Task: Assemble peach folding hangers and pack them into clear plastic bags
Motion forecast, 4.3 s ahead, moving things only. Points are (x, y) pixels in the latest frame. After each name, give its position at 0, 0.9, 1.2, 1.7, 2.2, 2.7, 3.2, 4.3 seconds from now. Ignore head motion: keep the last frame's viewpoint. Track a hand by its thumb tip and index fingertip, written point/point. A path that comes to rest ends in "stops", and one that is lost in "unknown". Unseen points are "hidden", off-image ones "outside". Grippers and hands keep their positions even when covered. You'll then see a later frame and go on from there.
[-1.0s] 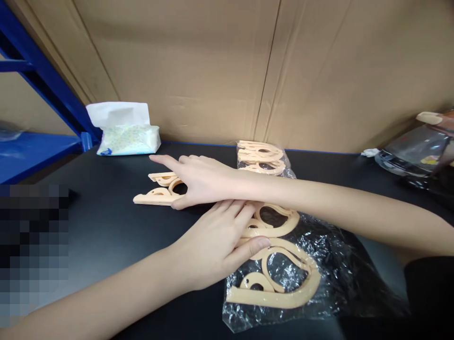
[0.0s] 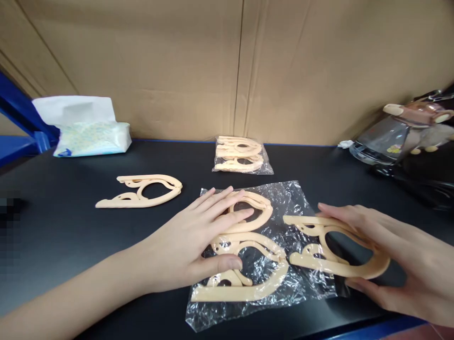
peach folding hanger: (337, 246) (298, 268) (287, 268) (257, 272) (254, 270) (250, 265) (234, 265) (234, 265)
peach folding hanger: (142, 191) (142, 191) (142, 191) (142, 191) (142, 191) (142, 191) (142, 191) (313, 163)
clear plastic bag: (262, 250) (262, 249) (262, 249) (265, 248) (264, 248) (263, 247) (269, 254) (252, 241)
bunch of peach folding hangers: (243, 244) (243, 244) (243, 244) (243, 244) (243, 244) (239, 225) (240, 231) (240, 231)
right hand: (350, 269)/(325, 210) (337, 271)/(298, 224) (327, 262)/(297, 222) (305, 258)/(286, 216) (344, 292)/(325, 221) (332, 269)/(305, 212) (189, 198)/(177, 172) (322, 178)/(313, 130)

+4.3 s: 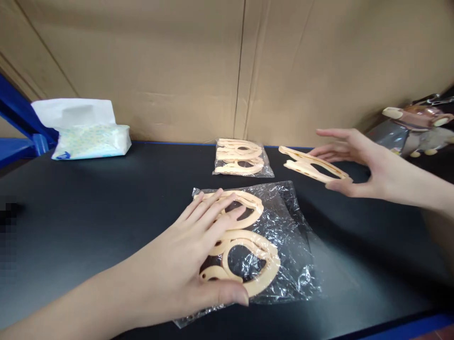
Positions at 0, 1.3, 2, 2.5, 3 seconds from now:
peach folding hanger: (241, 266) (241, 266) (241, 266) (245, 270) (268, 272)
peach folding hanger: (316, 167) (269, 224) (241, 224) (245, 226) (236, 222)
clear plastic bag: (255, 247) (256, 252) (253, 252) (258, 247) (265, 243)
left hand: (248, 293)/(251, 209) (247, 252)/(236, 195) (242, 253)/(241, 199) (250, 265)/(256, 211) (295, 337)/(289, 252)
right hand: (325, 182)/(316, 134) (295, 240)/(276, 178) (281, 225)/(266, 186) (291, 203)/(287, 166) (292, 191)/(285, 159)

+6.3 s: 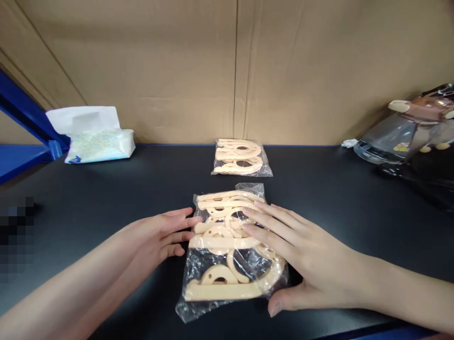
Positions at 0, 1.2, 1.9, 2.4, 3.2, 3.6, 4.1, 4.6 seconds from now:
clear plastic bag: (234, 250) (235, 149) (238, 153) stops
bunch of peach folding hangers: (231, 233) (234, 147) (235, 149) (237, 153) stops
left hand: (193, 215)/(197, 212) (239, 146)/(234, 138) (259, 188)/(259, 162) (247, 232)/(259, 202) (227, 205)/(223, 209) (225, 197)/(225, 174) (235, 229)/(241, 203) (234, 229)/(240, 203)
right hand: (266, 315)/(243, 227) (244, 183)/(239, 145) (246, 142)/(238, 139) (263, 164)/(253, 164) (257, 213)/(244, 201) (256, 201)/(253, 174) (256, 210)/(245, 201) (257, 211)/(246, 201)

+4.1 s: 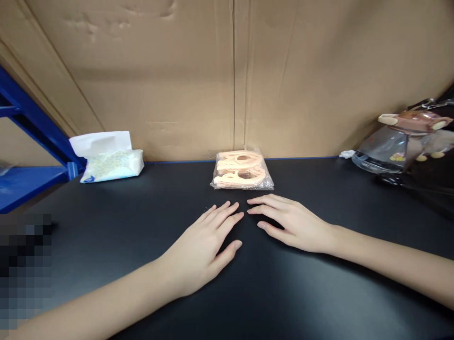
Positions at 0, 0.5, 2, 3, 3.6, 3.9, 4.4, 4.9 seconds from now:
peach folding hanger: hidden hidden hidden (250, 330) (237, 284) (244, 287) (252, 289) (295, 279)
peach folding hanger: hidden hidden hidden (232, 274) (230, 241) (238, 245) (248, 251) (285, 237)
clear plastic bag: (241, 169) (241, 169) (241, 165) (261, 252) (252, 227) (254, 234) (252, 242) (124, 229)
bunch of peach folding hangers: (240, 167) (240, 167) (240, 163) (234, 252) (233, 227) (239, 231) (246, 234) (284, 235)
left hand: (240, 243)/(244, 217) (239, 243)/(243, 217) (233, 150)/(231, 151) (232, 245)/(237, 221) (234, 220)/(237, 194) (236, 225)/(238, 202) (230, 203)/(239, 201) (106, 171)/(123, 175)
right hand: (260, 224)/(249, 214) (260, 225)/(249, 215) (242, 163)/(249, 160) (297, 209)/(290, 204) (270, 201)/(270, 212) (275, 200)/(261, 202) (262, 217)/(249, 202) (294, 214)/(281, 206)

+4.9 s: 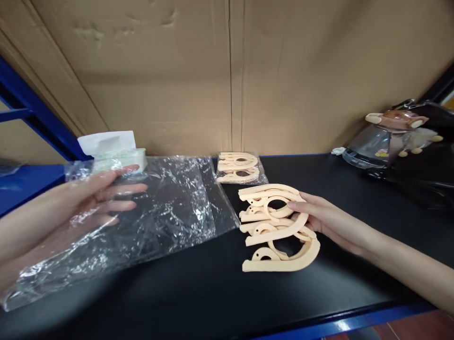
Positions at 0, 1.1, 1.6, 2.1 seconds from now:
peach folding hanger: (282, 255) (293, 255) stops
clear plastic bag: (135, 217) (319, 158) (326, 166) (329, 163)
left hand: (117, 166)/(132, 171) (235, 173)/(234, 166) (231, 184)/(232, 184) (224, 189)/(224, 194)
right hand: (284, 203)/(273, 197) (334, 151)/(340, 139) (305, 161)/(303, 156) (309, 162)/(305, 154)

